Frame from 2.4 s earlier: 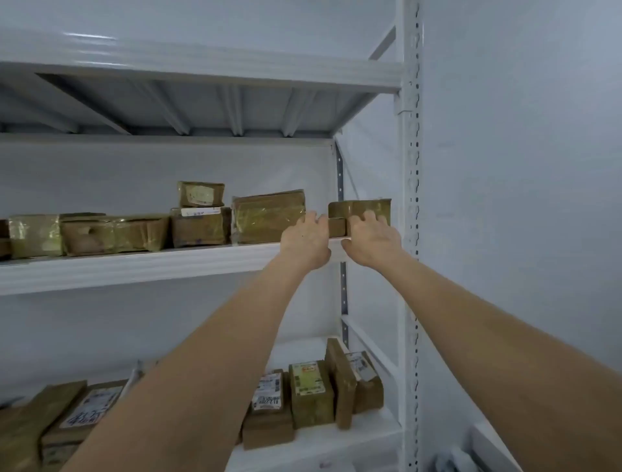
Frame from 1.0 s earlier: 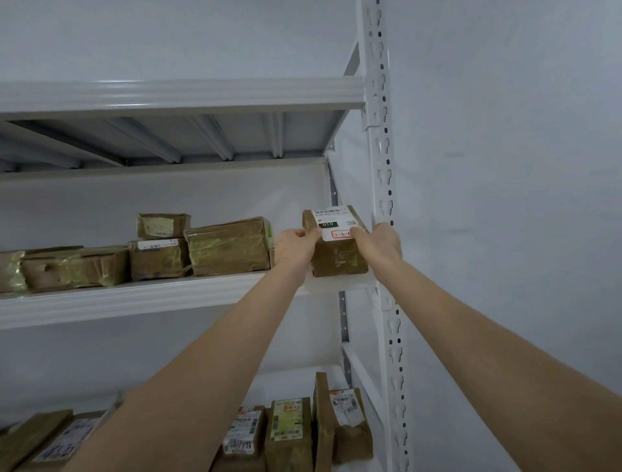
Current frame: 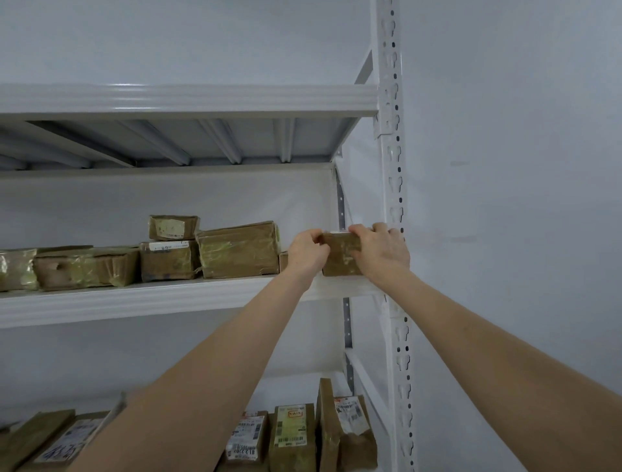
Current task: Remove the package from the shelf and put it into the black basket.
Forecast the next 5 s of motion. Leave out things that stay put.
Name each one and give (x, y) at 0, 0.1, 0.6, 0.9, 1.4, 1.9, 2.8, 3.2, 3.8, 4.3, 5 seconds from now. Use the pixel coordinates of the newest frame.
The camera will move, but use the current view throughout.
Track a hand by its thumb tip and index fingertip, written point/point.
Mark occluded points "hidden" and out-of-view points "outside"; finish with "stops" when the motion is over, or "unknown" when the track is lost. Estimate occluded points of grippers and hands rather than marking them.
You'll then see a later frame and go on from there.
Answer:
brown taped box with white label: (340, 253) (339, 253) (331, 248) (348, 242) stops
small flat brown box: (284, 262) (284, 262) (284, 262) (320, 261) (304, 267) (301, 244) (295, 262) (306, 262) stops
long large taped cardboard box: (238, 250) (238, 250) (238, 250) (238, 250) (238, 250) (238, 250) (249, 248) (243, 250) (234, 259) (230, 265) (230, 342)
left hand: (320, 252)/(335, 246) (318, 248)/(335, 238) (294, 253)/(304, 232) (302, 259)/(308, 246) (292, 274)/(294, 272) (285, 273)/(288, 244) (251, 250)/(250, 226) (206, 244)/(198, 236) (175, 232)/(181, 249) (178, 298)/(180, 299) (157, 403)/(165, 375)
right hand: (357, 248)/(353, 227) (357, 246)/(350, 224) (347, 259)/(336, 236) (335, 254)/(329, 250) (318, 261)/(320, 270) (306, 270)/(322, 244) (296, 256)/(299, 245) (248, 229)/(277, 217) (242, 208)/(254, 240) (243, 288)/(269, 282) (247, 400)/(260, 376)

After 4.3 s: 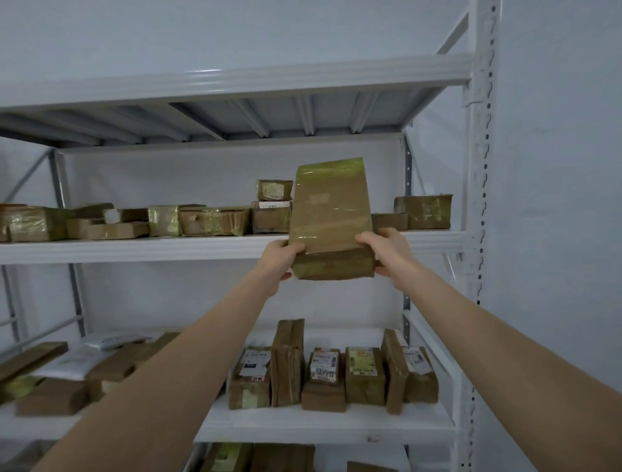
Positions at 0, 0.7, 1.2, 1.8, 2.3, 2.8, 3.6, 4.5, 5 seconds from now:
long large taped cardboard box: (331, 220) (330, 282) (313, 304) (326, 330) (326, 379) (322, 378) (305, 437) (282, 405) (211, 437)
left hand: (302, 241)/(299, 243) (291, 314)/(290, 298) (267, 313)/(277, 336) (277, 339)/(288, 350) (285, 367)/(292, 372) (283, 393)/(286, 359) (280, 439)/(302, 363) (257, 438)/(244, 409) (177, 465)/(170, 446)
right hand: (355, 235)/(368, 233) (355, 319)/(359, 305) (350, 325)/(351, 329) (365, 369)/(361, 367) (365, 350)/(353, 387) (352, 381)/(350, 392) (312, 441)/(310, 379) (308, 434)/(314, 412) (242, 462)/(251, 420)

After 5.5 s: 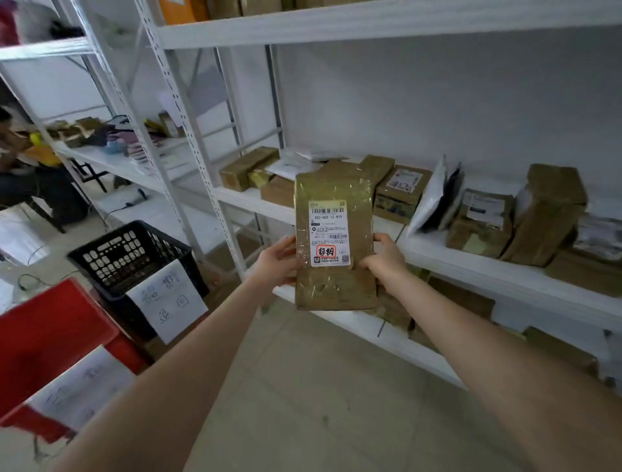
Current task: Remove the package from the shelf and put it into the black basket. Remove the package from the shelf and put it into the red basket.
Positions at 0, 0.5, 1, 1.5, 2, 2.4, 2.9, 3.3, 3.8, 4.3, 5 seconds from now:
long large taped cardboard box: (334, 241) (233, 241) (165, 235) (132, 248) (148, 271) (153, 272) (152, 272) (149, 271) (149, 271) (149, 271) hidden
left hand: (308, 263)/(300, 239) (195, 256)/(193, 238) (138, 240)/(133, 230) (106, 248)/(98, 243) (130, 266)/(121, 267) (140, 269)/(133, 270) (141, 271)/(136, 270) (138, 256)/(139, 247) (165, 230)/(176, 219) (232, 229)/(250, 215) (387, 226)/(423, 201)
right hand: (361, 261)/(369, 236) (247, 243)/(248, 225) (180, 221)/(177, 211) (137, 231)/(140, 226) (145, 257)/(151, 254) (154, 280)/(149, 268) (163, 276)/(151, 267) (156, 257)/(151, 245) (181, 234)/(186, 218) (245, 239)/(257, 221) (408, 246)/(439, 215)

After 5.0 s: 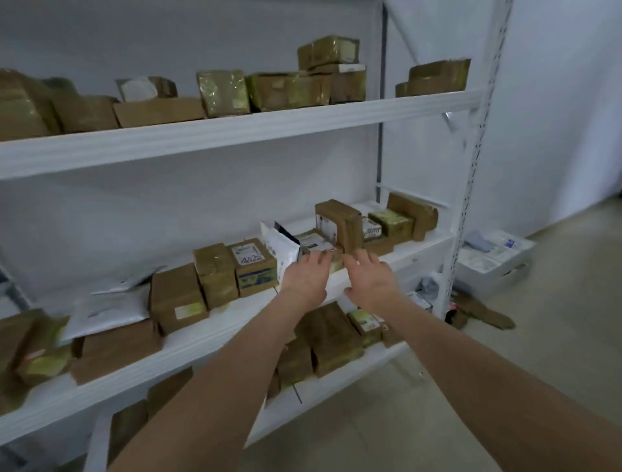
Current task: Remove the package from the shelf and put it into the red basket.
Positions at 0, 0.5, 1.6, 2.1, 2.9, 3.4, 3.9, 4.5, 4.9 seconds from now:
small box with pale end sticker: (328, 52) (328, 52) (343, 52) (378, 25) (379, 93) (389, 89) stops
squarish brown box with white label: (344, 84) (344, 84) (344, 84) (344, 84) (344, 84) (353, 85) (377, 57) (386, 44) (389, 42)
left hand: (318, 282)/(328, 249) (370, 190)/(376, 163) (353, 38)/(332, 26) (379, 38)/(372, 26) (387, 58)/(384, 43) (350, 53)/(332, 65) (366, 60)/(352, 45) (364, 58)/(357, 45) (360, 47)/(351, 38)
right hand: (345, 284)/(344, 252) (386, 189)/(386, 163) (358, 38)/(354, 44) (392, 46)/(397, 44) (402, 79)/(399, 74) (362, 57)/(376, 70) (385, 65)/(389, 53) (384, 65)/(388, 35) (383, 57)/(381, 47)

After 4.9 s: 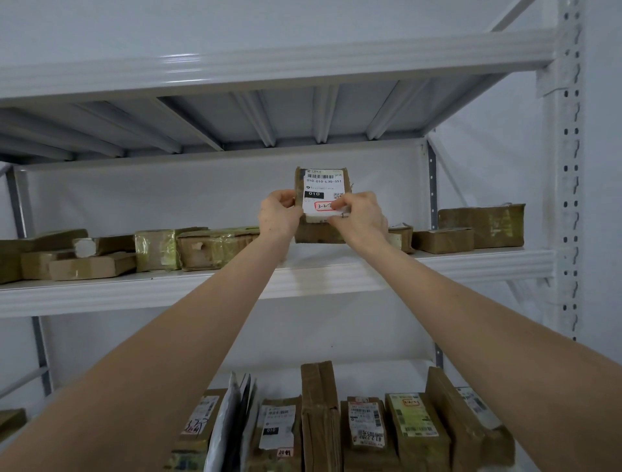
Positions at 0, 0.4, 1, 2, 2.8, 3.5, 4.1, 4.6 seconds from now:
squarish brown box with white label: (323, 203) (316, 229) (300, 243) (300, 243) (300, 243) (300, 243) (300, 243) hidden
wide box with yellow tape: (219, 248) (219, 248) (201, 251) (171, 270) (181, 290) (154, 416) outside outside
left hand: (301, 206)/(294, 196) (294, 226)/(299, 209) (179, 223)/(179, 211) (145, 281)/(137, 279) (133, 341)/(142, 304) (81, 457)/(88, 442) outside outside
right hand: (330, 216)/(332, 204) (330, 220)/(326, 216) (240, 222)/(259, 211) (239, 280)/(236, 273) (217, 329)/(263, 297) (148, 461)/(200, 430) outside outside

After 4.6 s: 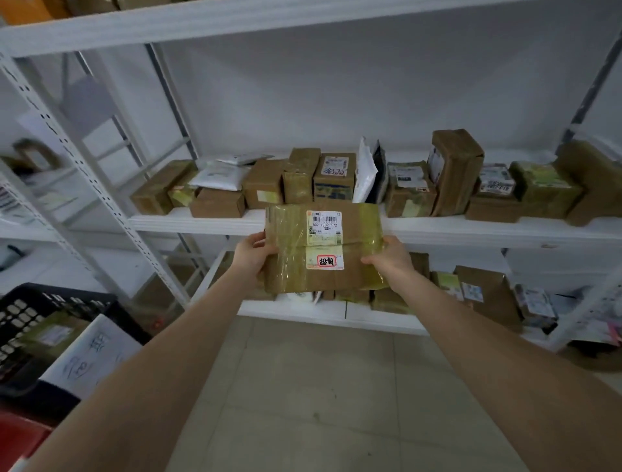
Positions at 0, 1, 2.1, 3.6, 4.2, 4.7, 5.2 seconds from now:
wide box with yellow tape: (324, 247) (165, 274) outside outside outside outside outside
left hand: (280, 250)/(271, 238) (122, 300)/(111, 281) outside outside outside outside outside
right hand: (362, 258)/(377, 240) (203, 274)/(210, 260) (9, 294)/(19, 279) outside outside outside outside

